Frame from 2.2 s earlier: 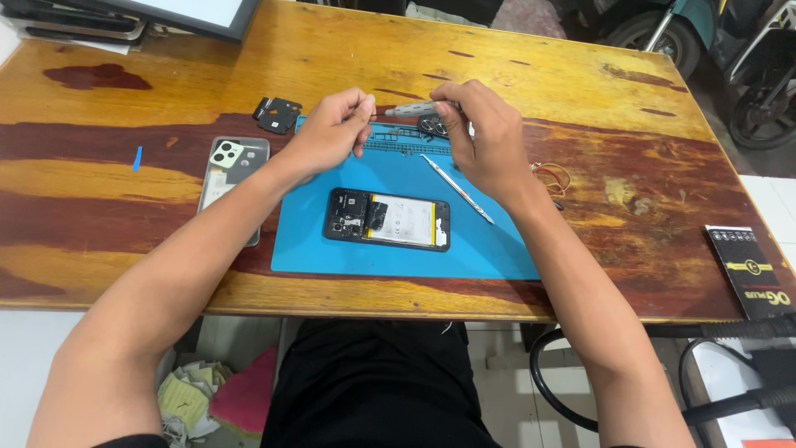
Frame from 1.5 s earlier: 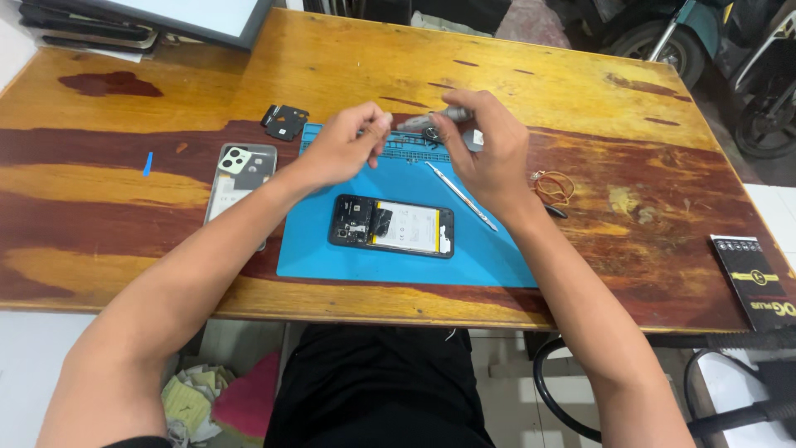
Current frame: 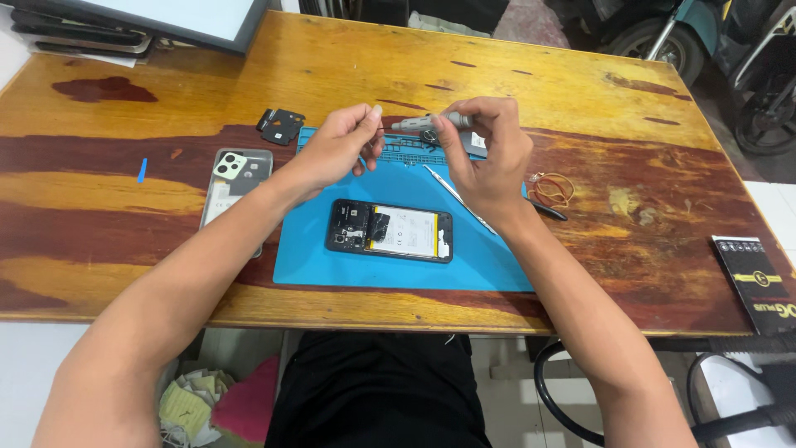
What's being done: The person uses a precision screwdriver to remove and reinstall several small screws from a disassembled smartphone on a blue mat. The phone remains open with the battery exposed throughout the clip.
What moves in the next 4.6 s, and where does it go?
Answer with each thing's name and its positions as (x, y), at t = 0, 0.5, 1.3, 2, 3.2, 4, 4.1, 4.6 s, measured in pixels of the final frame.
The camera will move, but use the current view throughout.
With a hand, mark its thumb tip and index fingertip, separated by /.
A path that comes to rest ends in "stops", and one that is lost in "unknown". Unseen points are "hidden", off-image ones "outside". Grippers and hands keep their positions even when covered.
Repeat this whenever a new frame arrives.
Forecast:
gray precision screwdriver: (429, 122) (428, 121) (449, 111) (372, 164) (389, 165) (397, 153) (395, 154) (387, 157)
left hand: (379, 107)/(378, 139) (381, 105)/(380, 134) (399, 118)/(396, 138) (348, 182)/(351, 201) (344, 225)/(347, 212) (348, 165)/(336, 173) (346, 160)/(342, 173) (345, 150)/(346, 174)
right hand: (437, 117)/(464, 108) (436, 117)/(464, 110) (454, 103)/(498, 86) (371, 153)/(388, 132) (390, 151)/(409, 135) (402, 139)/(425, 126) (400, 142)/(425, 130) (389, 155)/(400, 139)

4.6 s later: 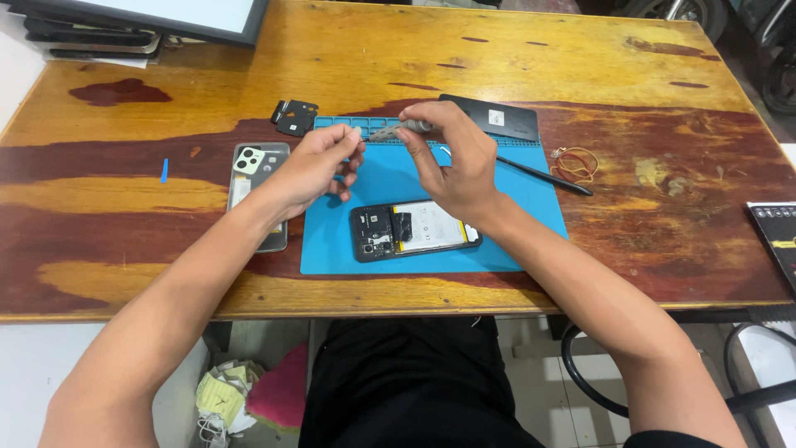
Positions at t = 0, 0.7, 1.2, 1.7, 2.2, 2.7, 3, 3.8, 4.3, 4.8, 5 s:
gray precision screwdriver: (398, 129) (401, 126) (402, 128) (402, 130) (401, 130) (400, 131) (398, 136) (390, 156) (375, 172) stops
left hand: (357, 131)/(359, 155) (359, 125)/(363, 153) (362, 127)/(364, 152) (363, 130)/(365, 151) (362, 131)/(364, 152) (361, 130)/(363, 152) (366, 140)/(367, 160) (363, 187)/(366, 208) (357, 195)/(355, 215) stops
right hand: (400, 128)/(411, 110) (403, 125)/(413, 108) (401, 125)/(411, 107) (402, 126)/(412, 109) (402, 129)/(412, 110) (400, 130)/(411, 112) (389, 141)/(404, 112) (384, 150)/(404, 105) (368, 176)/(379, 139) (368, 178)/(372, 144) (368, 179)/(374, 144)

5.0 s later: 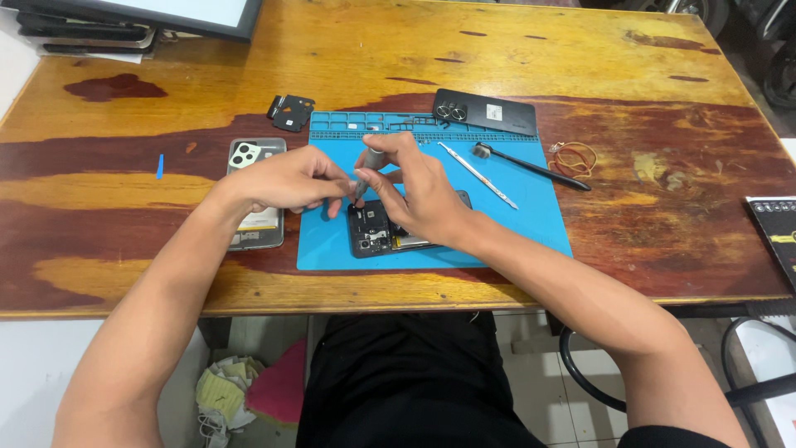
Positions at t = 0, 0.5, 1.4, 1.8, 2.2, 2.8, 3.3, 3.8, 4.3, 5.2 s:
gray precision screwdriver: (368, 168) (367, 168) (365, 177) (364, 176) (363, 178) (363, 179) (362, 181) (360, 180) (354, 174) (351, 175)
left hand: (354, 189)/(352, 208) (351, 177)/(343, 203) (349, 185)/(349, 208) (350, 185)/(348, 207) (347, 186)/(350, 206) (342, 188)/(349, 206) (343, 190)/(347, 208) (345, 187)/(347, 204) (345, 179)/(337, 200) (344, 205)/(322, 199)
right hand: (362, 175)/(367, 140) (362, 174)/(369, 141) (359, 185)/(362, 150) (360, 184)/(366, 150) (359, 187)/(368, 160) (357, 188)/(367, 164) (356, 191)/(368, 169) (357, 189)/(369, 170) (355, 186)/(346, 152) (347, 190)/(351, 162)

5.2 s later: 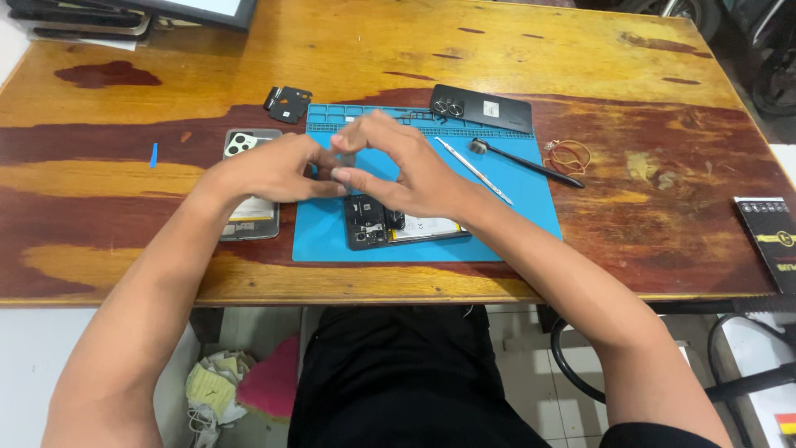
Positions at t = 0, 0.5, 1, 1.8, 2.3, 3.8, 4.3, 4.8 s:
gray precision screwdriver: (347, 164) (389, 138) (485, 63) (483, 64) (488, 61) (448, 80) stops
left hand: (339, 196)/(317, 191) (354, 252)/(357, 191) (401, 134)/(413, 121) (422, 143)/(415, 140) (414, 100)/(406, 106) (396, 85)/(408, 100) (396, 85)/(411, 100) (403, 88)/(409, 109)
right hand: (342, 180)/(347, 151) (376, 143)/(391, 120) (473, 49)/(506, 17) (471, 50)/(501, 16) (475, 47)/(505, 11) (438, 74)/(447, 65) (439, 72)/(449, 63) (444, 68)/(453, 60)

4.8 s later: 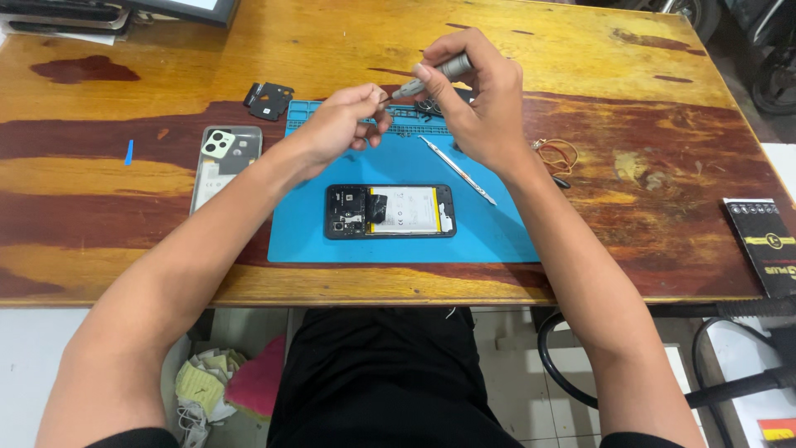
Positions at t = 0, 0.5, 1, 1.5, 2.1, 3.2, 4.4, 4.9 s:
gray precision screwdriver: (430, 77) (410, 107) (380, 147) (377, 149) (371, 153) (379, 145) (463, 67) (465, 61)
left hand: (382, 87)/(389, 109) (364, 148)/(367, 162) (360, 183)/(352, 193) (359, 177)/(340, 189) (347, 126)/(360, 111) (384, 136)/(394, 113) (405, 139)/(404, 133) (392, 79)/(375, 87)
right hand: (421, 68)/(430, 59) (399, 92)/(406, 77) (362, 150)/(369, 116) (361, 156)/(366, 122) (369, 148)/(347, 120) (375, 137)/(362, 111) (467, 37)/(464, 22) (473, 30)/(473, 21)

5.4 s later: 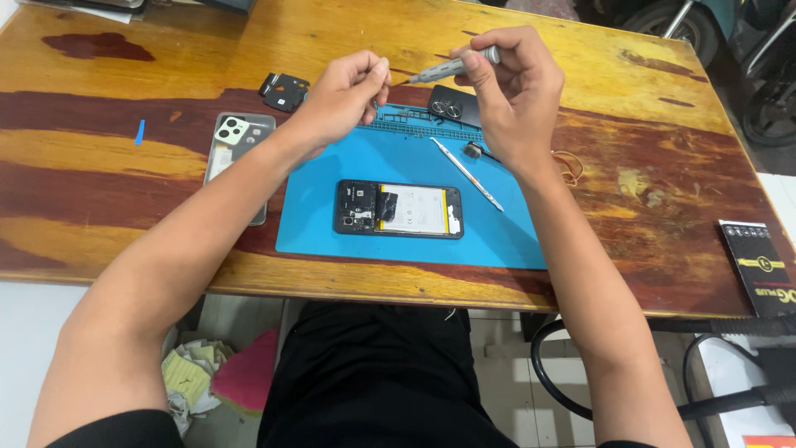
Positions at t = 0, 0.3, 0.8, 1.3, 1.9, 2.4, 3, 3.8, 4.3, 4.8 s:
gray precision screwdriver: (450, 68) (451, 69) (448, 69) (444, 74) (443, 73) (441, 76) (443, 73) (394, 126) stops
left hand: (389, 60)/(389, 87) (392, 68)/(393, 94) (391, 70)/(393, 98) (390, 75)/(390, 102) (387, 72)/(390, 98) (384, 73)/(387, 100) (386, 74)/(388, 101) (355, 161)/(349, 163) (352, 239)/(353, 218) (356, 232)/(349, 226)
right hand: (468, 54)/(477, 46) (468, 54)/(478, 45) (463, 56)/(475, 46) (457, 61)/(470, 53) (459, 61)/(471, 53) (454, 64)/(466, 58) (457, 59)/(470, 51) (389, 120)/(424, 95) (383, 123)/(415, 100) (386, 121)/(417, 98)

